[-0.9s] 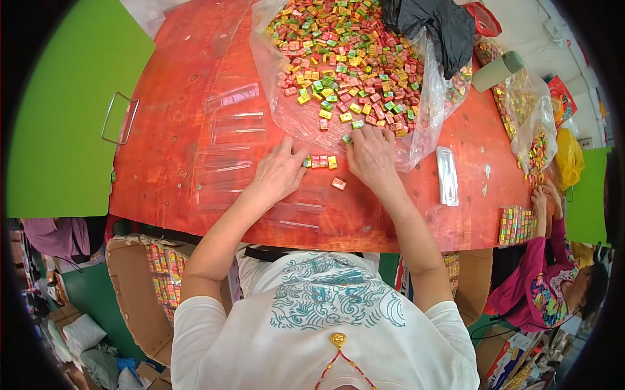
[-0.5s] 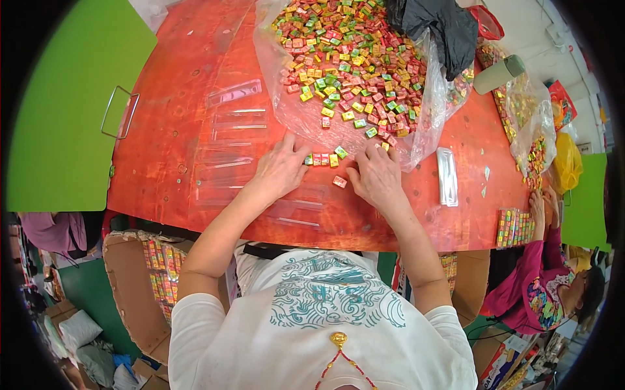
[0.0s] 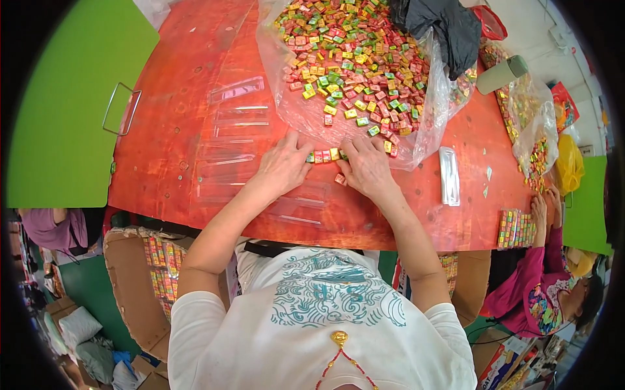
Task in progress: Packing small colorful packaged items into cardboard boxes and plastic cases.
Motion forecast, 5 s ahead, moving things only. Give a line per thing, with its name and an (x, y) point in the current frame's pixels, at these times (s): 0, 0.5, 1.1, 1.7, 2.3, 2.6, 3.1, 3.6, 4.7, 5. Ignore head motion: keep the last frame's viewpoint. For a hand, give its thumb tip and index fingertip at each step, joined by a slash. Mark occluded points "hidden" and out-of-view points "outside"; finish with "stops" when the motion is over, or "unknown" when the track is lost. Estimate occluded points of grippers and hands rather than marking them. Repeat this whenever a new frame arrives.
row of colorful wrapped candies: (323, 156) (320, 160) (292, 197) (291, 194) (297, 191) stops
green wrapped candy: (343, 154) (334, 170) (321, 194) stops
green wrapped candy: (374, 130) (374, 130) (374, 130) (374, 130) (374, 130) (374, 130) (366, 166) (338, 172) stops
pink wrapped candy: hidden hidden (375, 161) (375, 161) (375, 161) (375, 161) (375, 161) (375, 161) (361, 164) (359, 167)
red wrapped candy: (328, 120) (328, 120) (328, 120) (328, 120) (328, 120) (328, 120) (328, 120) (328, 120) (325, 151) (324, 160)
left hand: (307, 166)/(310, 148) (307, 162)/(314, 147) (275, 197)/(279, 169) (285, 222)/(284, 180) (277, 214)/(279, 179) (303, 198)/(313, 177) (352, 170)/(368, 152) (332, 179)/(336, 163) (324, 125)/(327, 109) (322, 164)/(322, 148)
right hand: (341, 162)/(344, 149) (337, 161)/(339, 149) (325, 200)/(327, 184) (326, 207)/(319, 194) (345, 191)/(346, 178) (349, 186)/(353, 180) (380, 180)/(387, 172) (371, 179)/(376, 171) (358, 170)/(368, 162) (371, 177)/(376, 166)

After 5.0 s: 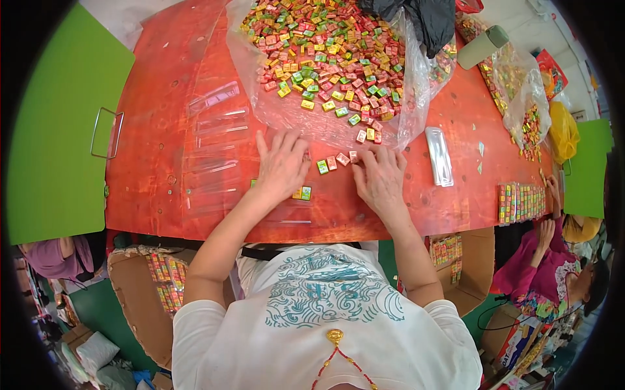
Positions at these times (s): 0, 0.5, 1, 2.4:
left hand: (306, 160)/(304, 145) (331, 176)/(323, 151) (342, 163)/(338, 147) (312, 177)/(314, 147)
right hand: (356, 167)/(361, 155) (354, 161)/(359, 150) (369, 166)/(376, 154) (366, 167)/(369, 147)

